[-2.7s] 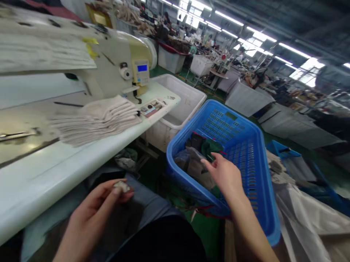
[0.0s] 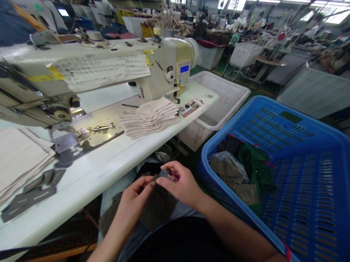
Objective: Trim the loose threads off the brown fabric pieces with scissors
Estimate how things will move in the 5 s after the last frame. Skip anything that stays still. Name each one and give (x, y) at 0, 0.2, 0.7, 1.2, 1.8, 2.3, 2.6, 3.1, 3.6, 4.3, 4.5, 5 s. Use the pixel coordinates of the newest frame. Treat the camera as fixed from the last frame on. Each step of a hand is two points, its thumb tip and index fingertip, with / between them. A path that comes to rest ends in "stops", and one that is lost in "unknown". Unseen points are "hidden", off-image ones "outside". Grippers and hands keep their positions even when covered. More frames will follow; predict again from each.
small brown fabric tab: (155, 179) (156, 183) (158, 176) (154, 178) (154, 174) (157, 174) (159, 174) (165, 168) (163, 171) (157, 177) (151, 175) (150, 198)
small thread scissors: (172, 174) (162, 185) hidden hidden (173, 162) (179, 160) (169, 169) (179, 161) (177, 164) (171, 169) (170, 169) (171, 175)
left hand: (158, 182)/(158, 184) (160, 185)/(159, 187) (158, 178)/(154, 179) (154, 178)/(152, 175) (157, 175)/(154, 173) (160, 176)/(155, 176) (161, 176)/(155, 179) (160, 172)/(157, 178) (159, 172)/(157, 183) (158, 178)/(155, 180) (155, 178)/(150, 179) (148, 203)/(149, 202)
right hand: (159, 177)/(159, 171) (158, 184)/(154, 181) (178, 158)/(176, 162) (189, 153)/(186, 155) (173, 163)/(171, 158) (168, 162)/(167, 167) (164, 168)/(165, 178) (164, 164)/(167, 170) (165, 166)/(168, 173) (159, 171)/(163, 178) (159, 171)/(160, 180) (158, 176)/(160, 185)

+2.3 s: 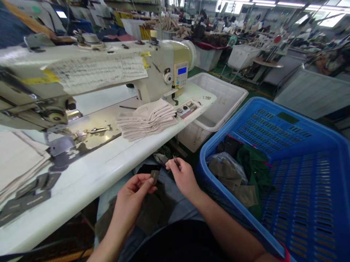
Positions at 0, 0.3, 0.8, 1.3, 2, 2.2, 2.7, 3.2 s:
small brown fabric tab: (154, 176) (156, 176) (162, 170) (161, 174) (155, 180) (148, 178) (147, 201) outside
small thread scissors: (177, 162) (167, 171) (177, 162) (175, 166) (168, 171) (168, 171) (169, 177) (158, 189)
left hand: (157, 178)/(152, 178) (159, 178)/(153, 181) (157, 175)/(154, 180) (157, 175)/(155, 185) (156, 181)/(152, 182) (152, 180)/(148, 182) (145, 206)/(146, 205) outside
right hand: (166, 164)/(165, 169) (162, 170)/(163, 180) (162, 166)/(165, 172) (162, 169)/(166, 175) (157, 173)/(160, 181) (156, 173)/(158, 183) (155, 179)/(158, 188) (143, 194)/(148, 199)

